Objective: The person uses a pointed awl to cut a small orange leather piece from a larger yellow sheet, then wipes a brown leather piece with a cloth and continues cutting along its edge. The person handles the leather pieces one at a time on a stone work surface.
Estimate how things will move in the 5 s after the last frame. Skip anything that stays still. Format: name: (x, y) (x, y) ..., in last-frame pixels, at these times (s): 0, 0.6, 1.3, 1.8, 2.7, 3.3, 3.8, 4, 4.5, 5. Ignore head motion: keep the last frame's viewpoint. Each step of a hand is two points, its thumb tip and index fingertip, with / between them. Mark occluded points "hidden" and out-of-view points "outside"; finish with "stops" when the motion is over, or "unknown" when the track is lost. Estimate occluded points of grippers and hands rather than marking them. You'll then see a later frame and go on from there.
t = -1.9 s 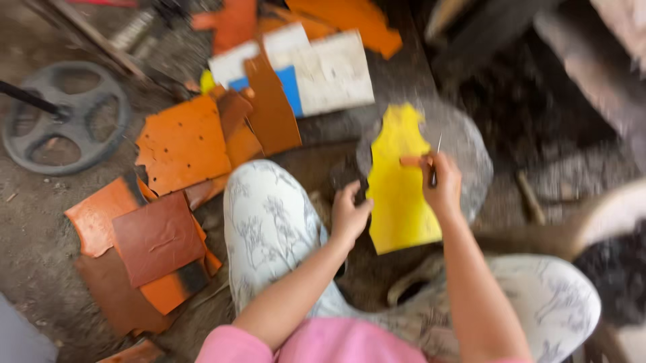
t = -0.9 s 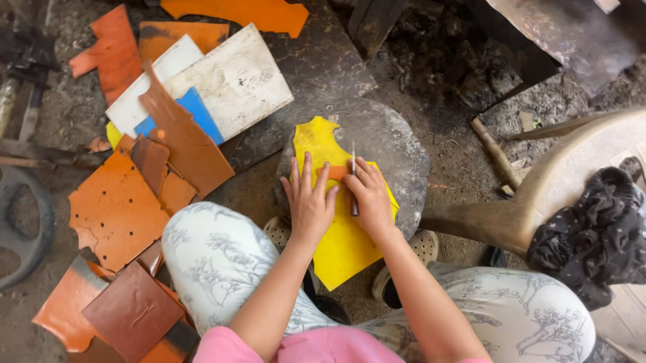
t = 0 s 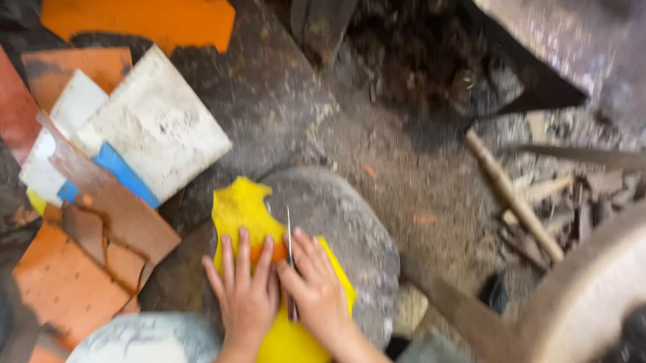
small curved orange piece: (268, 251) (274, 257) (298, 260) (277, 267) (273, 276) (282, 264) stops
awl with dark wooden handle: (292, 277) (304, 269) (315, 273) (334, 299) (311, 302) (357, 295) (336, 301) (332, 296) (349, 295) (339, 294)
left hand: (274, 270)/(270, 238) (252, 262)/(228, 239) (242, 275)/(220, 261) (278, 287)/(266, 260) (260, 268)/(259, 249) (276, 272)/(276, 248) (286, 281)/(287, 251) (284, 283)/(283, 256) (286, 280)/(284, 256) (289, 285)/(284, 258)
right hand: (286, 276)/(282, 261) (303, 272)/(290, 264) (309, 265)/(308, 275) (320, 288)/(319, 288) (302, 298)/(298, 306) (350, 286)/(351, 273) (321, 288)/(325, 285) (316, 285)/(320, 281) (333, 283)/(333, 275) (324, 279)/(326, 280)

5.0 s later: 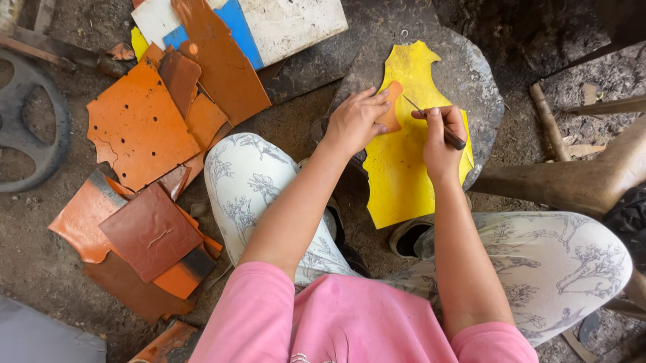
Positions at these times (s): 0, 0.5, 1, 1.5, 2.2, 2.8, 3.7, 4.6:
awl with dark wooden handle: (440, 128) (431, 121) (436, 121) (440, 142) (437, 136) (482, 96) (396, 91) (374, 77)
left hand: (383, 132)/(388, 104) (382, 131)/(389, 106) (383, 128)/(388, 105) (381, 120)/(385, 101) (377, 118)/(382, 99) (407, 121)/(403, 109) (418, 127)/(411, 116) (413, 140)/(409, 128)
right hand: (434, 109)/(430, 117) (425, 104)/(423, 115) (422, 112)/(424, 124) (426, 127)/(426, 140) (423, 122)/(427, 138) (471, 71)/(471, 87) (377, 104)/(393, 102) (359, 92)/(375, 95)

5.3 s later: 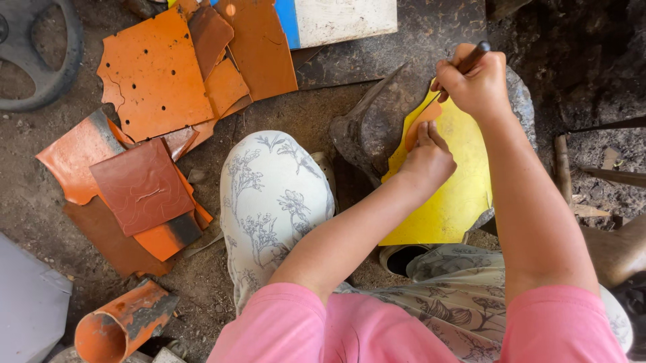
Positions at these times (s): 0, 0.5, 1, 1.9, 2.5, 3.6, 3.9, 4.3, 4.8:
small curved orange piece: (423, 121) (421, 119) (425, 114) (423, 115) (423, 114) (419, 118) (420, 119) (417, 123) (446, 120)
awl with dark wooden handle: (459, 71) (474, 74) (468, 96) (476, 90) (485, 106) (463, 148) (461, 154) (481, 161) (452, 148)
left hand: (430, 155)/(434, 137) (425, 154)/(428, 138) (421, 150)/(424, 140) (418, 147)/(421, 140) (418, 147)/(421, 142) (410, 138)/(421, 122) (409, 135)/(424, 116) (417, 134)/(422, 121) (394, 156)/(396, 124)
right hand: (441, 62)/(455, 80) (453, 64)/(464, 82) (448, 85)/(455, 99) (455, 80)/(463, 95) (466, 93)/(469, 107) (452, 123)/(452, 138) (447, 139)/(452, 154) (469, 133)/(472, 138) (442, 140)/(457, 134)

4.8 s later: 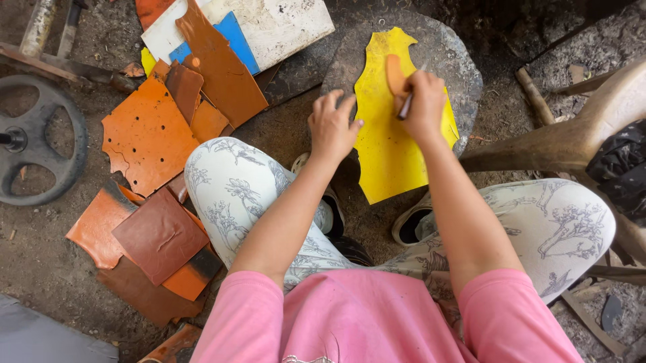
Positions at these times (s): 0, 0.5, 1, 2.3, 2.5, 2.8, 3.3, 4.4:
yellow sheet: (397, 123) (390, 142) (388, 150) stops
small curved orange piece: (395, 78) (409, 103) (402, 103) (387, 94) (388, 96) (386, 98) (385, 100) (390, 102)
awl with dark wooden handle: (409, 99) (429, 115) (427, 111) (432, 101) (412, 111) (410, 115) (420, 114) (459, 91)
left hand: (362, 124)/(354, 96) (371, 180)/(364, 145) (366, 131)/(364, 113) (366, 88)/(365, 72) (378, 101)/(381, 77) (373, 99)/(380, 83) (360, 89)/(370, 73) (384, 110)/(389, 92)
right hand: (398, 96)/(406, 84) (410, 126)/(428, 108) (423, 101)/(423, 108) (415, 95)/(427, 91) (395, 115)/(407, 105) (393, 119)/(405, 110) (401, 110)/(416, 104) (447, 64)/(444, 76)

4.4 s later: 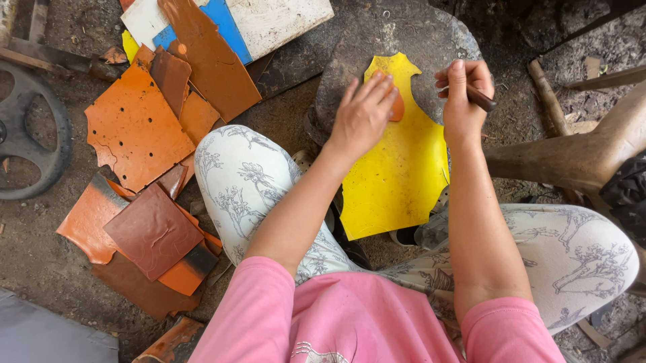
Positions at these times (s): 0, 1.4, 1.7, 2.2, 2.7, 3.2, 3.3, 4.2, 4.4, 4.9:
awl with dark wooden handle: (468, 92) (455, 51) (435, 57) (431, 60) (422, 58) (449, 111) (442, 127) (419, 134) (420, 131) (548, 118)
left hand: (386, 108)/(392, 88) (392, 115)/(396, 93) (393, 114)/(396, 92) (394, 115)/(396, 93) (387, 106)/(392, 99) (393, 96)/(390, 86) (393, 97)/(392, 85) (388, 100)/(389, 93) (388, 102)/(392, 86) (392, 93)/(390, 89)
right hand: (457, 62)/(453, 74) (435, 25)/(438, 48) (419, 31)/(422, 53) (409, 38)/(413, 60) (403, 42)/(407, 58) (432, 90)/(436, 110) (431, 103)/(433, 124) (406, 112)/(407, 130) (406, 110)/(409, 128) (542, 88)/(534, 108)

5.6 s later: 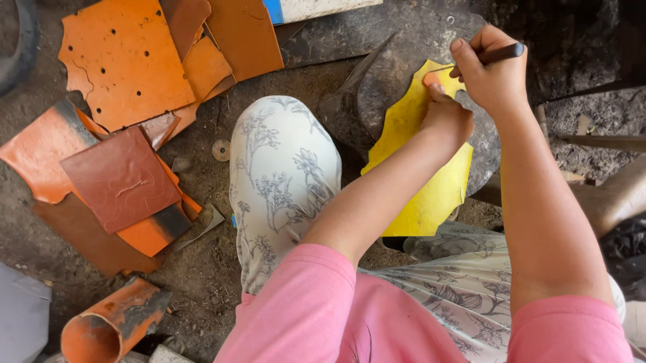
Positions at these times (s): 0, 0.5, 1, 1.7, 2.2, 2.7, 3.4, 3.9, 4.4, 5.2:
small curved orange piece: (433, 84) (436, 85) (433, 87) (429, 85) (427, 84) (424, 97) (419, 118) (412, 125) (415, 124) (420, 124)
awl with dark wooden handle: (482, 58) (473, 53) (470, 37) (485, 48) (490, 66) (445, 137) (443, 135) (448, 137) (440, 134) (447, 140)
left hand: (451, 123)/(450, 117) (451, 126)/(450, 121) (444, 125)/(443, 120) (441, 124)/(440, 122) (437, 117)/(434, 119) (415, 109)/(424, 98) (416, 111)/(469, 68) (423, 99)/(472, 73) unknown
right hand: (455, 42)/(467, 58) (448, 44)/(460, 61) (445, 37)/(457, 50) (462, 36)/(471, 54) (467, 43)/(476, 61) (428, 120)/(448, 121) (426, 126)/(440, 126) (446, 110)/(437, 124) (434, 101)/(430, 108) (441, 113)/(439, 134)

